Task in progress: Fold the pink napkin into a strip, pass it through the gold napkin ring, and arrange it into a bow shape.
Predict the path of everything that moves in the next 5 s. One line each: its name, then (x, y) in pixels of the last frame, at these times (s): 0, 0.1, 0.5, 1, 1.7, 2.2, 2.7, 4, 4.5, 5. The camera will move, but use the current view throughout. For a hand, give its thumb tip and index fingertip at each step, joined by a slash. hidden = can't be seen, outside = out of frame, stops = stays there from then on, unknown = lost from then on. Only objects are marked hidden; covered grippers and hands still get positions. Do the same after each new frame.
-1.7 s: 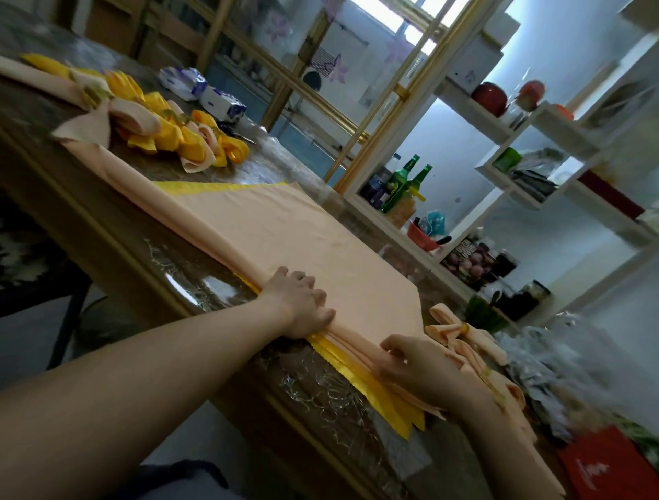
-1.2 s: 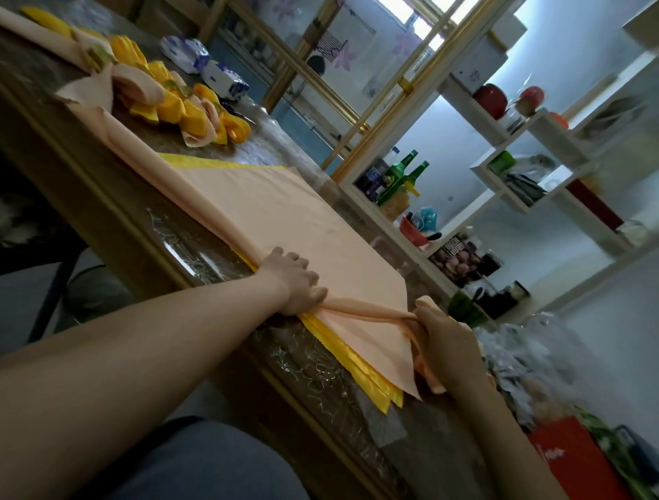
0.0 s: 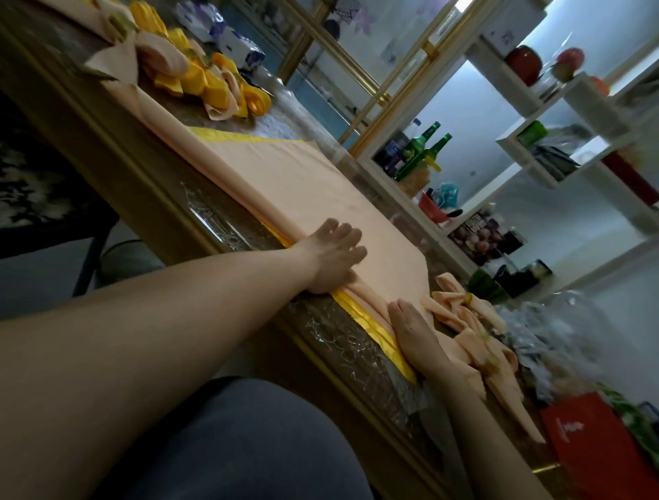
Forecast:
pink cloth napkin: (301, 242) (301, 241) (303, 238) (316, 279) (322, 261) (330, 255) (316, 268) (423, 297) (403, 278) (338, 235)
left hand: (356, 268)/(357, 245) (358, 271)/(362, 261) (357, 264)/(352, 265) (345, 264)/(344, 269) (302, 231)/(293, 226) unknown
right hand: (386, 296)/(386, 305) (386, 300)/(386, 307) (387, 311)/(385, 312) (350, 261)/(347, 262) (332, 269)/(336, 264) (329, 266)/(336, 260) (347, 260)/(346, 249) (520, 348)/(516, 342) (520, 385)/(519, 386) (423, 262)/(428, 261)

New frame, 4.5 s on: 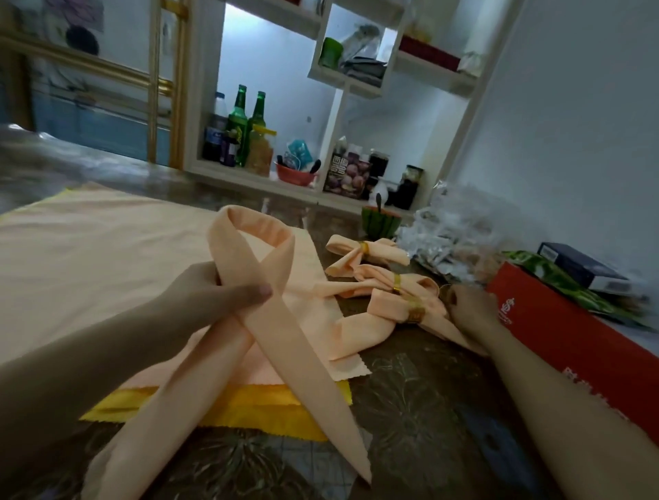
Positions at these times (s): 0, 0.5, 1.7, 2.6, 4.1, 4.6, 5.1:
pink cloth napkin: (257, 304) (160, 296) (112, 279) (108, 268) (136, 298) (155, 319) (148, 320)
gold napkin ring: hidden (264, 255) (203, 301) (201, 283) (182, 271) (190, 283) (186, 282)
left hand: (277, 287)/(263, 275) (168, 286)/(107, 227) (192, 283)/(198, 284) (199, 292)/(209, 243) (167, 272)/(168, 263) (189, 286)/(206, 262) (195, 300)/(205, 261)
right hand: (450, 304)/(449, 305) (275, 264)/(277, 260) (205, 296)/(188, 305) (221, 272)/(209, 278) (186, 270)/(173, 250) (199, 282)/(192, 294) (195, 281)/(179, 275)

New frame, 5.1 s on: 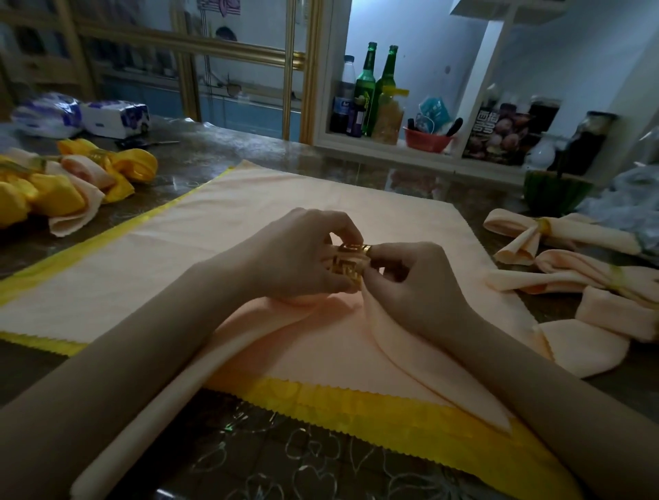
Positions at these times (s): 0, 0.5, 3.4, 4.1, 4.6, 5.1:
pink cloth napkin: (314, 301) (373, 296) (337, 220) (363, 241) (354, 239) (366, 243)
gold napkin ring: (351, 262) (355, 261) (359, 237) (358, 227) (347, 222) (356, 229)
left hand: (362, 283)/(369, 238) (368, 283)/(370, 240) (379, 219)/(355, 224) (344, 225)/(347, 223) (360, 202)/(351, 214) (358, 232)/(361, 225)
right hand: (360, 261)/(343, 253) (364, 265)/(350, 254) (376, 241)/(365, 233) (379, 241)/(363, 225) (364, 221)/(365, 211) (378, 218)/(371, 223)

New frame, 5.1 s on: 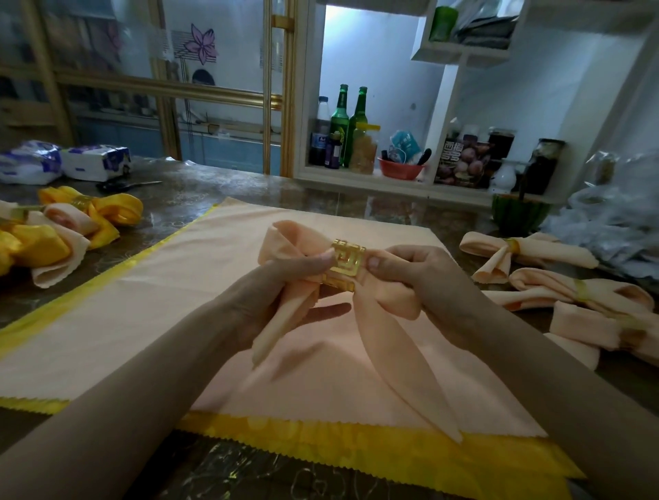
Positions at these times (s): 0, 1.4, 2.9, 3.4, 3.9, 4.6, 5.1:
pink cloth napkin: (355, 276) (342, 246) (352, 274) (355, 271) (360, 271) outside outside
gold napkin ring: (345, 264) (328, 240) (347, 258) (338, 260) (349, 263) outside outside
left hand: (348, 269)/(349, 258) (330, 234)/(335, 245) (352, 259)/(352, 261) unknown
right hand: (365, 252)/(358, 257) (286, 292)/(292, 329) (372, 243)/(383, 236) (359, 282)/(363, 275) (367, 273)/(370, 274) outside outside

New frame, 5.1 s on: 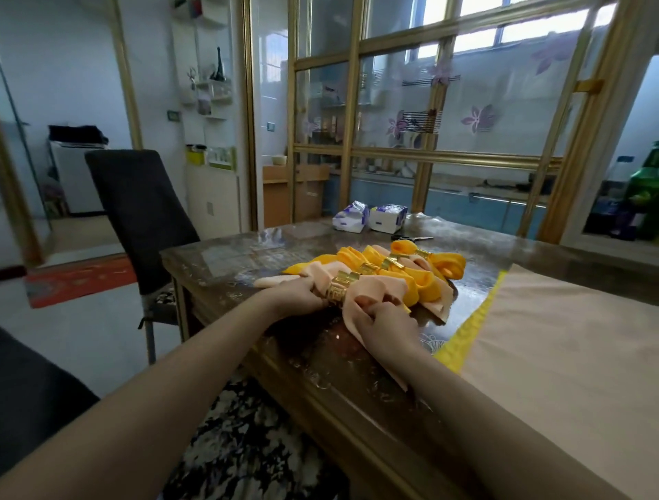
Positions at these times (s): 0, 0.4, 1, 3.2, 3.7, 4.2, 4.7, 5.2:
pink cloth napkin: (355, 294) (350, 309) (370, 314) stops
pink cloth napkin: (577, 356) (577, 356) (577, 356) (593, 414) (584, 394) (656, 495) (654, 462) (645, 469)
left hand: (334, 302)/(324, 289) (315, 307)/(304, 293) outside outside unknown
right hand: (357, 306)/(357, 312) (353, 334)/(368, 325) outside outside outside unknown

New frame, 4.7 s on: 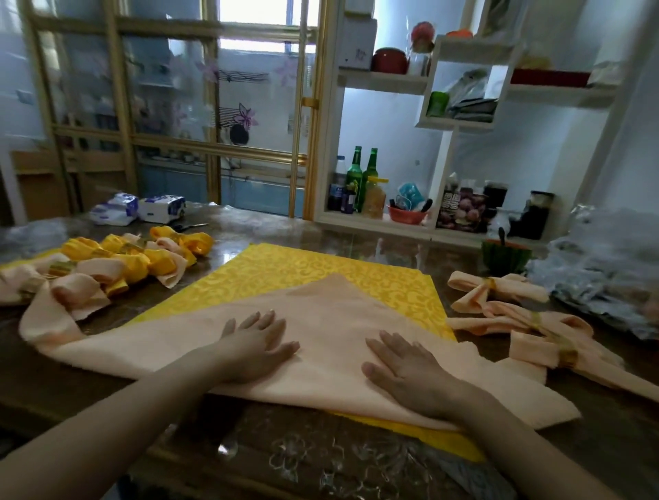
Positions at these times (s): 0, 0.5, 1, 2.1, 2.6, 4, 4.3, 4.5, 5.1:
pink cloth napkin: (324, 345) (327, 348) (335, 342) (324, 343) (312, 350) (310, 358) (309, 357) (314, 357) (327, 346)
left hand: (296, 342)/(284, 314) (297, 326)/(293, 302) (355, 365)/(340, 333) (275, 301)/(256, 293) (258, 299)/(251, 298) (261, 292)/(248, 301) (268, 294)/(263, 297) (278, 290)/(275, 293) (311, 279)/(310, 283)
right hand: (363, 363)/(364, 334) (376, 333)/(379, 308) (514, 390)/(515, 369) (368, 320)/(380, 300) (376, 303)/(384, 305) (370, 293)/(378, 304) (368, 299)/(372, 304) (366, 299)/(368, 302) (359, 293)/(360, 300)

